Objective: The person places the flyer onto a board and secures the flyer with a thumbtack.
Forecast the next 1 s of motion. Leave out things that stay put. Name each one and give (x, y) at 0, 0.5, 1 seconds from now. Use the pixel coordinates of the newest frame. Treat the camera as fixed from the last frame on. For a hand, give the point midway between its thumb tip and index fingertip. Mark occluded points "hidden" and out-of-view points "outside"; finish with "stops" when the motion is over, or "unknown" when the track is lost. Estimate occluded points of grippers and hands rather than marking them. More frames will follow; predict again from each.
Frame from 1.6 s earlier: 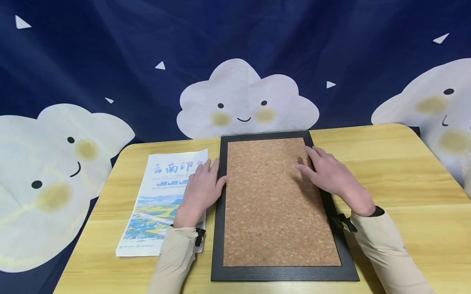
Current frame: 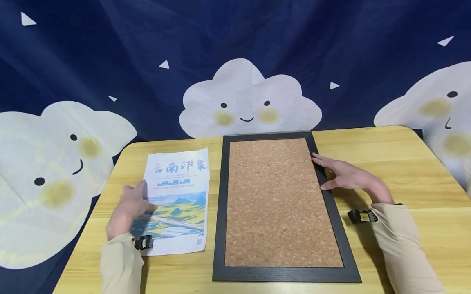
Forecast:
printed landscape flyer: (171, 197) (170, 193) (171, 165)
left hand: (148, 195) (134, 181) (126, 156)

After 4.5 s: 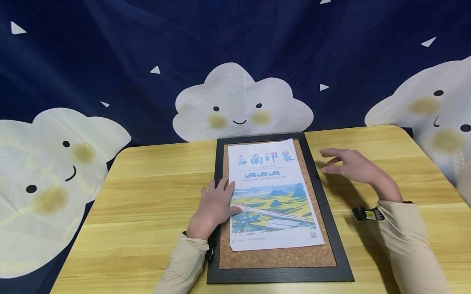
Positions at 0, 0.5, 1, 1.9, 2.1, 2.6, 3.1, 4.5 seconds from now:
small thumbtack: hidden (357, 211) (347, 203) (301, 148) (291, 149) (277, 152) (268, 155) (266, 155)
right hand: (321, 161) (353, 205) (349, 203) (302, 146) (292, 147) (277, 149) (267, 152) (267, 155)

